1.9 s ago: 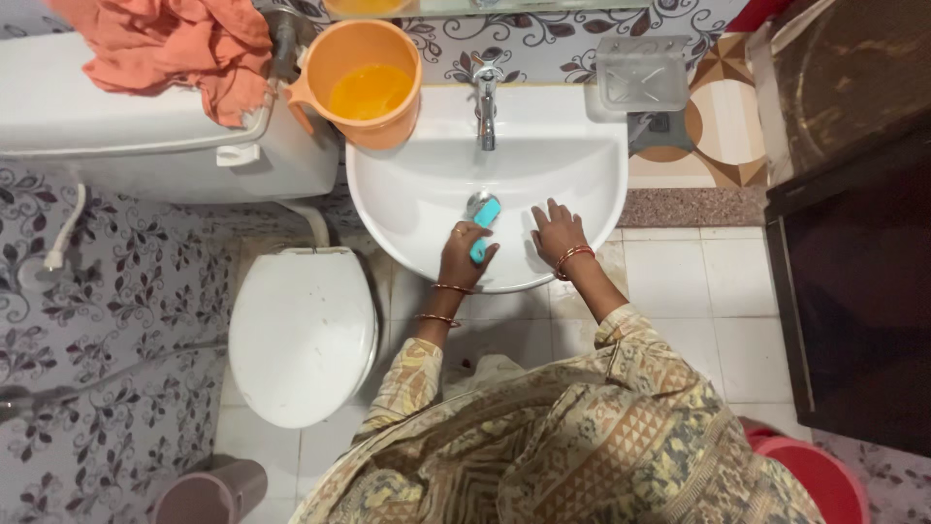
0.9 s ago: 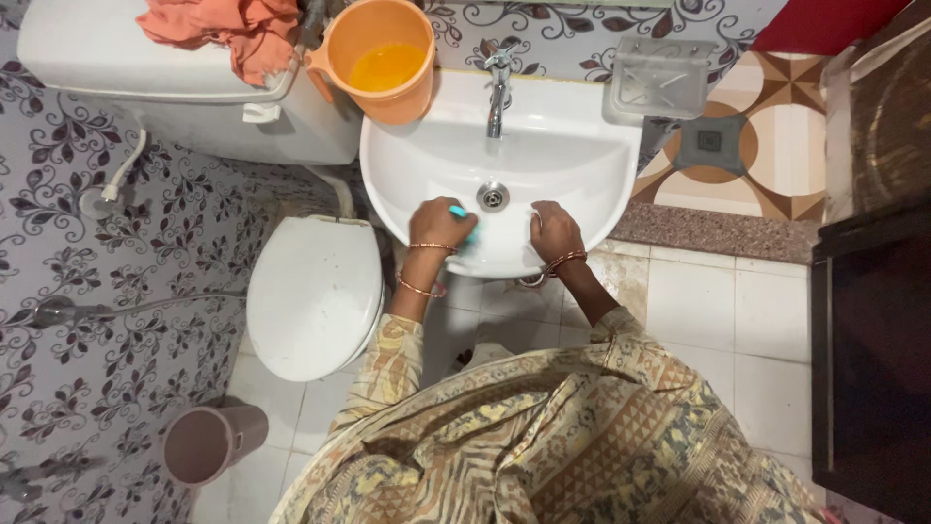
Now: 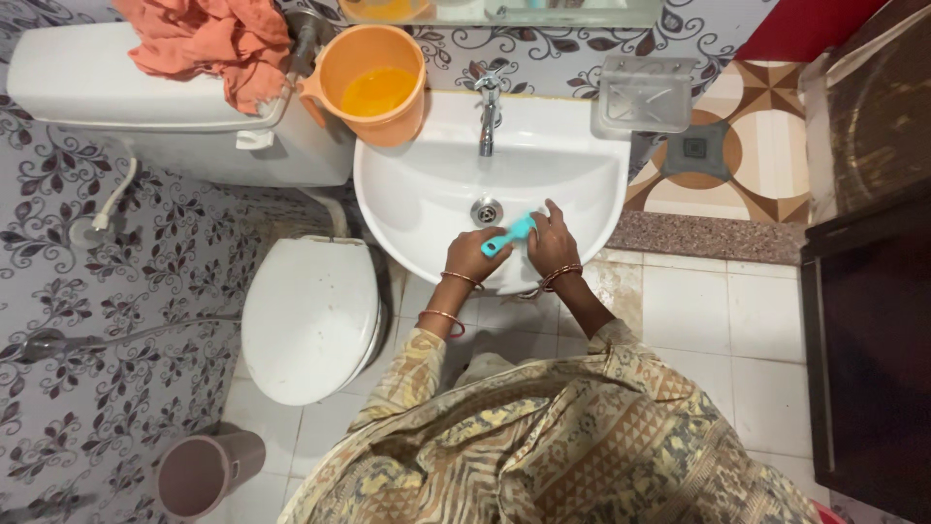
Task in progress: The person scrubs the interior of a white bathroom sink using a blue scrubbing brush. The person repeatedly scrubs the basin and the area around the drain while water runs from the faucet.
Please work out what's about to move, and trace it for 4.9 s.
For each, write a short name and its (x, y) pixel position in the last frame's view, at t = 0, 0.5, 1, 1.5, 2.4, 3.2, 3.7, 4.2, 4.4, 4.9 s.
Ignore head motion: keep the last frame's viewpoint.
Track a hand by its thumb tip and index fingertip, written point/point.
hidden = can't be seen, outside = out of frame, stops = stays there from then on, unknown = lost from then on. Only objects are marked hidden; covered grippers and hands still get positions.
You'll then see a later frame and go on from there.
blue scrubbing brush: (509, 236) (474, 221) (469, 220) (443, 211) (426, 206) (447, 220) (431, 214) (459, 225) (470, 232) (424, 213)
left hand: (505, 248)/(498, 235) (487, 230)/(479, 221) (476, 228)/(465, 219) (459, 233)/(452, 219) (444, 226)/(437, 214) (447, 235)/(442, 226) (441, 232)/(436, 224) (462, 244)/(458, 232) (470, 248)/(466, 232) (445, 235)/(440, 229)

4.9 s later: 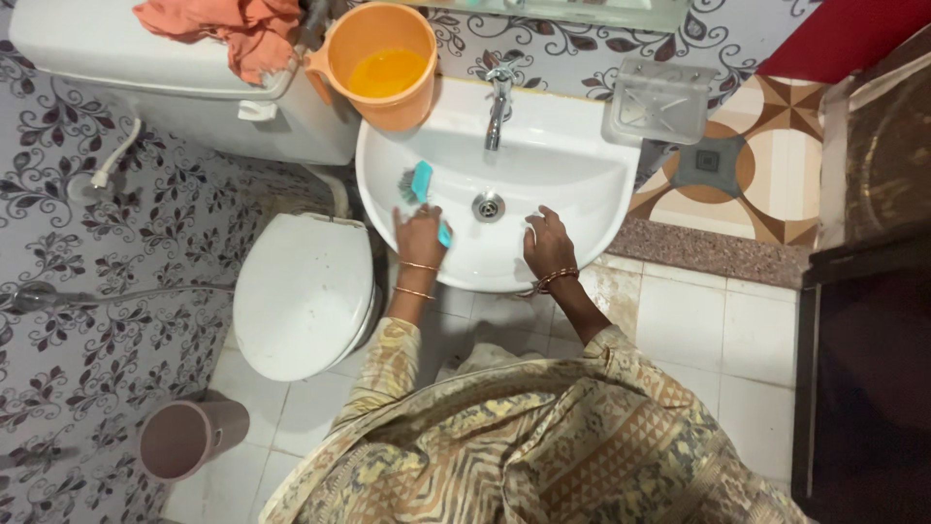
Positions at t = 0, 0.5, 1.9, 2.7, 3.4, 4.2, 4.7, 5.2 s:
blue scrubbing brush: (431, 202) (471, 219) (493, 233) (478, 241) (453, 229) (474, 223) (480, 251) (466, 209)
left hand: (449, 226)/(445, 220) (480, 234)/(478, 225) (492, 245)/(491, 221) (437, 213)/(418, 198) (431, 210)/(422, 203) (426, 218)/(428, 214) (442, 215)/(443, 206) (438, 211)/(426, 193)
right hand: (530, 233)/(531, 223) (531, 231)/(531, 221) (499, 274)/(490, 239) (499, 266)/(483, 245) (484, 264)/(462, 232) (478, 269)/(468, 240) (499, 283)/(486, 257) (481, 244)/(465, 219)

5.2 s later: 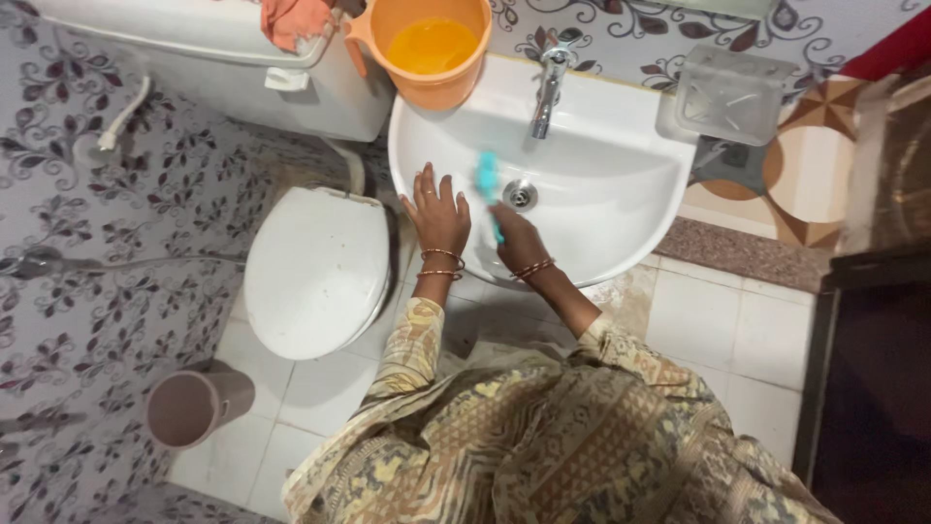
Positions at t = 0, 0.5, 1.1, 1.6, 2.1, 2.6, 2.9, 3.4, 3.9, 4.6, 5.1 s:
blue scrubbing brush: (490, 198) (467, 216) (503, 222) (509, 206) (511, 218) (513, 240) (513, 211) (500, 233) (510, 213) (528, 252) (554, 233)
left hand: (460, 198)/(448, 179) (453, 192)/(441, 174) (450, 192)/(443, 186) (452, 194)/(447, 194) (453, 193)/(448, 194) (455, 193)/(446, 193) (455, 207)/(443, 204) (451, 206)/(441, 201) (448, 208)/(442, 206) (468, 229)/(456, 221) (467, 231)/(453, 226)
right hand: (505, 236)/(490, 209) (499, 259)/(478, 229) (523, 255)/(500, 231) (534, 246)/(510, 226) (538, 250)/(515, 228) (545, 262)/(517, 239) (544, 243)/(516, 219) (532, 255)/(506, 237) (530, 243)/(509, 226) (559, 277)/(540, 253) (550, 273)/(536, 253)

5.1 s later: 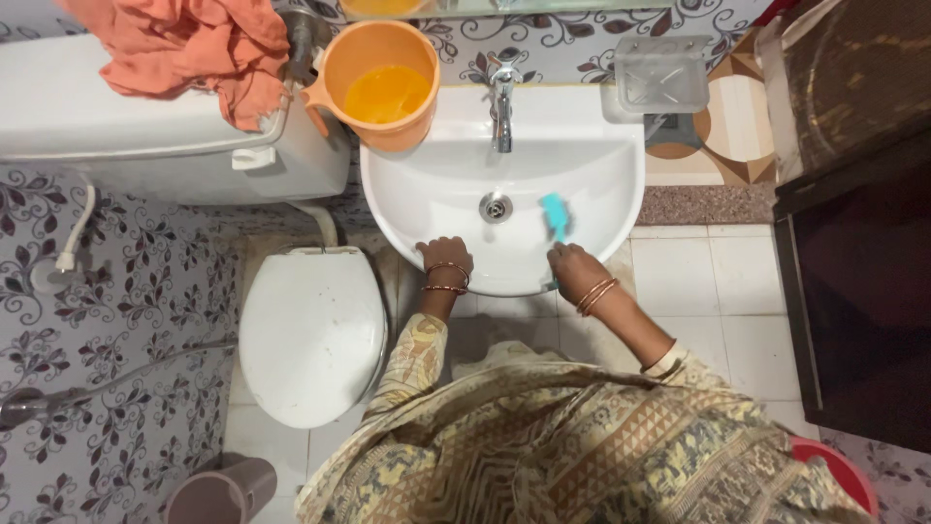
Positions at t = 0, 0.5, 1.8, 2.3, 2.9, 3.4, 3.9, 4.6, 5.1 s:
blue scrubbing brush: (559, 237) (539, 232) (478, 236) (415, 208) (492, 244) (502, 264) (532, 265) (548, 276) (560, 258)
left hand: (470, 255)/(455, 253) (468, 255)/(455, 252) (454, 233)/(439, 218) (403, 216)/(372, 198) (423, 220)/(405, 193) (493, 231)/(480, 212) (497, 233)/(483, 218) (500, 232)/(483, 223) (507, 241)/(490, 227)
right hand: (565, 276)/(547, 260) (541, 275)/(532, 247) (493, 264)/(473, 243) (449, 241)/(426, 217) (488, 271)/(475, 254) (525, 285)/(505, 269) (553, 286)/(534, 266) (575, 296)/(554, 286) (580, 281)/(563, 268)

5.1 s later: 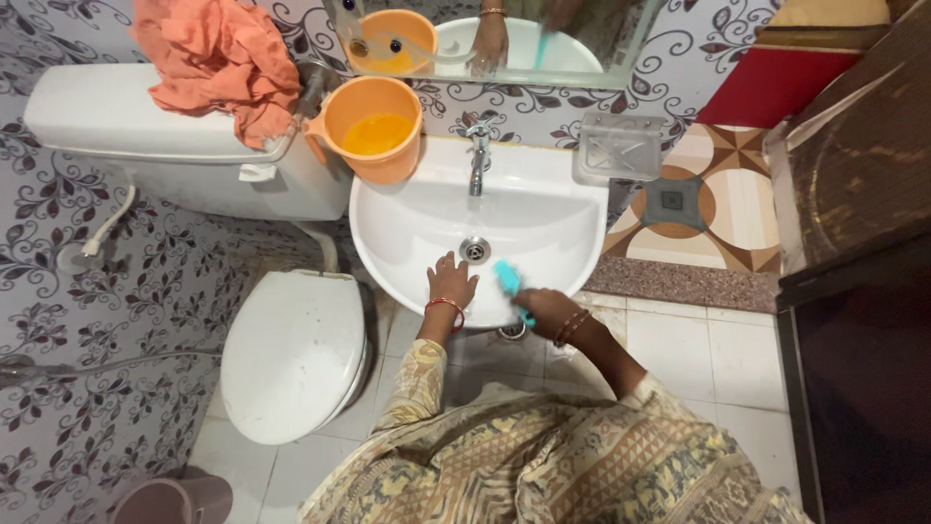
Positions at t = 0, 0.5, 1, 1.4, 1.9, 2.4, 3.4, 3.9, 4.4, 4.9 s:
blue scrubbing brush: (515, 294) (531, 271) (520, 278) (497, 284) (450, 278) (466, 259) (457, 272) (520, 251) (479, 259) (471, 260)
left hand: (477, 278)/(464, 264) (477, 283)/(464, 270) (476, 282)/(463, 268) (455, 276)/(441, 261) (437, 265)/(431, 250) (422, 256)/(423, 237) (430, 257)/(433, 248) (443, 276)/(444, 263) (475, 294)/(471, 265) (469, 276)/(469, 265)
right hand: (531, 317)/(518, 304) (532, 306)/(524, 293) (521, 306)/(510, 290) (502, 314)/(494, 297) (472, 309)/(457, 287) (457, 291)/(451, 276) (462, 301)/(453, 284) (511, 288)/(511, 280) (487, 285)/(474, 258) (472, 297)/(475, 257)

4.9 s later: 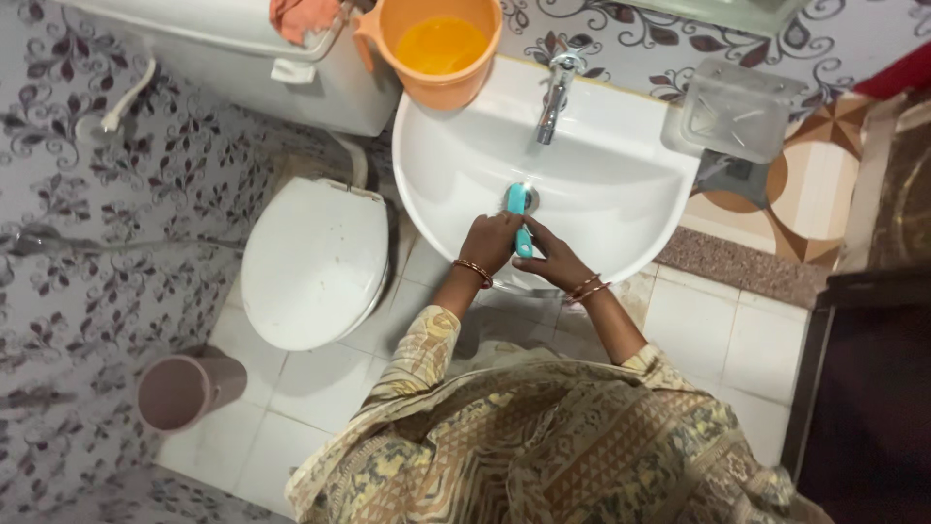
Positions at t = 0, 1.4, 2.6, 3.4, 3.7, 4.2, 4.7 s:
blue scrubbing brush: (519, 220) (516, 213) (511, 200) (495, 202) (525, 221) (533, 243) (543, 246)
left hand: (513, 236)/(516, 224) (471, 209)/(463, 203) (462, 196)/(457, 190) (451, 173)/(438, 163) (456, 177)/(441, 170) (528, 258)/(545, 243) (539, 252)/(541, 243)
right hand: (514, 262)/(524, 216) (534, 232)/(533, 221) (532, 227)/(532, 216) (506, 233)/(511, 220) (535, 248)/(541, 237) (561, 272)/(561, 265) (556, 277)/(552, 244)

